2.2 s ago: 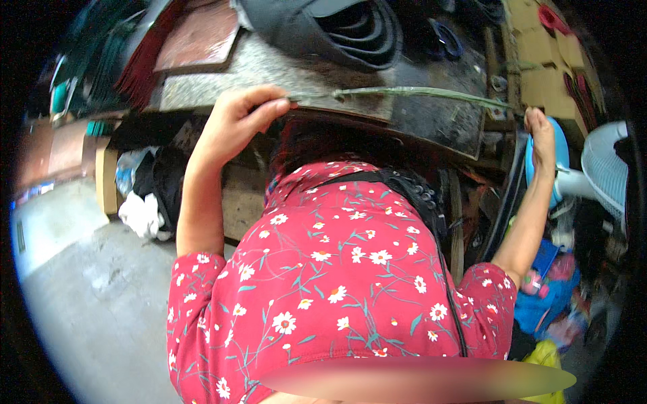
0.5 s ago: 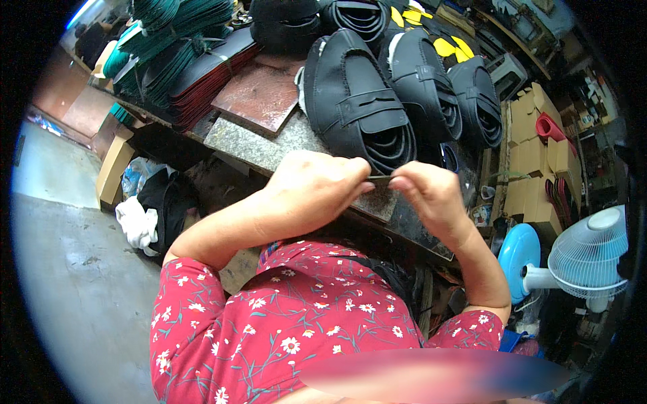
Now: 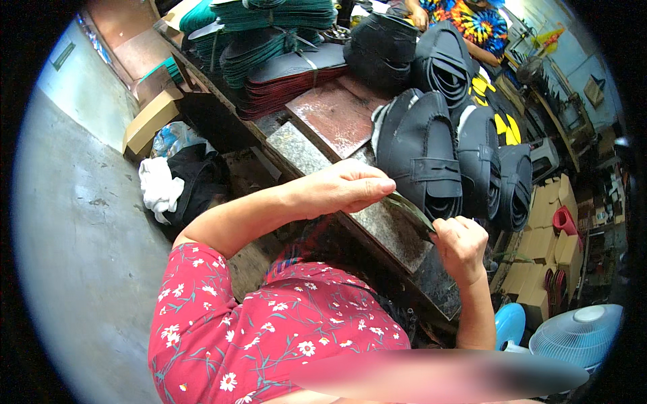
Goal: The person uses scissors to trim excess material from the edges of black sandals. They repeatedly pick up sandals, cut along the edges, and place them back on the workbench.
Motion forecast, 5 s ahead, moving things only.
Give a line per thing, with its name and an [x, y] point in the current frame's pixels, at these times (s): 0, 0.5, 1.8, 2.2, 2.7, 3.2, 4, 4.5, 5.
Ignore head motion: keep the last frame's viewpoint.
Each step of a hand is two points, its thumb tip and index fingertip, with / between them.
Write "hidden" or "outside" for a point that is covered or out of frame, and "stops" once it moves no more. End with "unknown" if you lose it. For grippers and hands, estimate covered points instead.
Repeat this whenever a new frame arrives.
green tying strip: [412, 211] [409, 227] [410, 213] [412, 205] [399, 205] [470, 151] [443, 200] [424, 229] [448, 190]
black shoe uppers with red trim: hidden hidden [365, 53] [396, 66] [356, 87] [295, 125] [415, 226] [410, 211] [412, 223]
large stack of black loafer uppers: [420, 151] [420, 151] [425, 152] [429, 151] [412, 119] [415, 130] [421, 151] stops
left hand: [392, 183]/[360, 200] [404, 113]/[404, 92] [436, 84]/[434, 58] [386, 64]/[388, 50] [375, 16]/outside [157, 81]/[199, 73] [350, 184]/[387, 195] [350, 163]/[375, 169] [363, 190]/[381, 189]
right hand: [424, 236]/[434, 224] [417, 232]/[437, 230] [415, 223]/[436, 215] [416, 224]/[433, 211] [406, 188]/[421, 179] [462, 168]/[450, 162] [407, 229]/[407, 227] [452, 234]/[455, 223] [418, 213]/[423, 192]

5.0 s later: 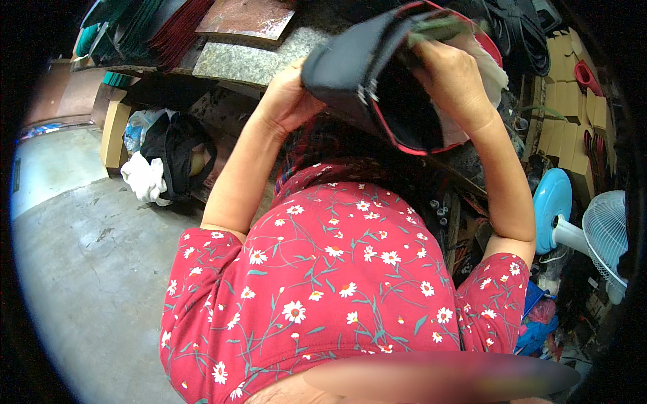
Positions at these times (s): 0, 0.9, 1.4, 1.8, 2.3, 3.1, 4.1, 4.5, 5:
green tying strip: [435, 28] [425, 43] [487, 101] [477, 102] [454, 75] [415, 102] [458, 96] [446, 98] [398, 37]
black shoe uppers with red trim: [402, 79] [417, 75] [423, 70] [425, 77] [423, 78] [422, 76] [426, 76] [426, 76] [390, 73]
left hand: [319, 61]/[342, 50] [344, 51]/[341, 44] [310, 32]/[312, 47] [331, 39]/[342, 41] [282, 47]/[287, 44] [183, 93]/[183, 93] [272, 71]/[270, 67] [317, 103]/[313, 84] [275, 70]/[266, 39]
right hand: [406, 65]/[401, 38] [425, 53]/[425, 38] [403, 67]/[403, 64] [354, 63]/[337, 55] [377, 75]/[373, 74] [475, 81]/[473, 85] [544, 100]/[543, 103] [520, 94]/[526, 89] [488, 78]/[491, 77]

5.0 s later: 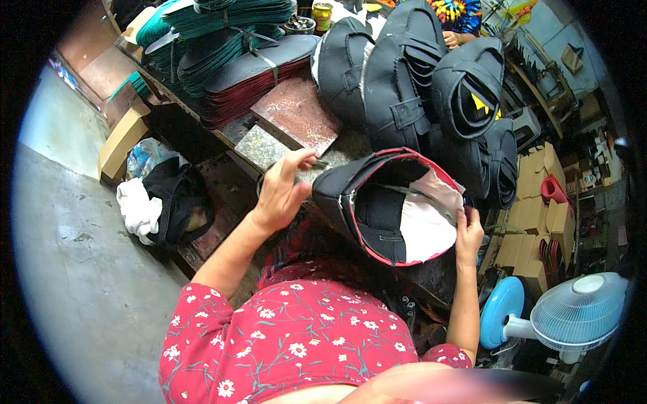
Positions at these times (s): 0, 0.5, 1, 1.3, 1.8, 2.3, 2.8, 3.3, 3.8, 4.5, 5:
green tying strip: [412, 192] [422, 206] stops
large stack of black loafer uppers: [395, 98] [395, 98] [401, 97] [381, 79] [384, 91] [384, 91] [384, 91] [384, 91] [384, 91] [384, 91] [378, 75]
small stack of black loafer uppers: [468, 88] [468, 88] [468, 88] [468, 88] [468, 88] [477, 90] [537, 112] [377, 24] [287, 60] stops
left hand: [317, 186]/[313, 152] [344, 227]/[340, 167] [347, 227]/[343, 169] [345, 224]/[342, 166] [340, 221]/[331, 161] [336, 218]/[329, 160] [341, 219]/[330, 160] [346, 220]/[340, 160] [350, 221]/[342, 163] [348, 221]/[343, 162] [389, 158]/[398, 120]
right hand: [461, 210]/[464, 208] [491, 188]/[494, 192] [418, 146]/[433, 148] [389, 121]/[404, 114] [415, 164]/[433, 139] [450, 118]/[467, 105] [546, 140]/[545, 129] [390, 52]/[403, 36] [300, 124]/[300, 90] [433, 109]/[435, 100] [386, 136]/[392, 111]

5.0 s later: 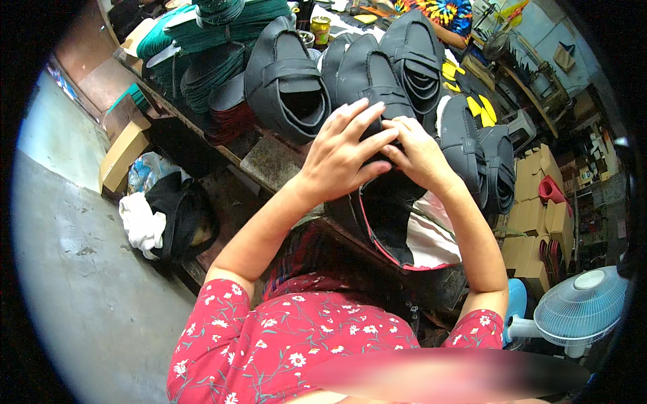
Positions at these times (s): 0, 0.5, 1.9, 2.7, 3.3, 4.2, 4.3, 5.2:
large stack of black loafer uppers: [372, 89] [374, 95] [383, 101] stops
stack of black loafer uppers: [413, 59] [410, 54] [490, 142] [503, 140] [507, 150] stops
stack of black loafer uppers: hidden hidden [398, 57] [425, 95] [455, 150] [440, 163] [442, 163] [456, 151]
left hand: [385, 168]/[392, 132] [382, 147]/[377, 128] [404, 108]/[411, 84] [472, 49]/[463, 15] [409, 203]/[439, 177] [465, 164]/[466, 162] [468, 164]/[472, 158] [440, 173]/[485, 143]
right hand: [381, 147]/[386, 123] [407, 103]/[414, 71] [495, 166]/[503, 153] [497, 164]/[506, 147] [501, 194]/[504, 190] [466, 217]/[473, 204] [467, 216]/[474, 204] [477, 244]/[491, 236]

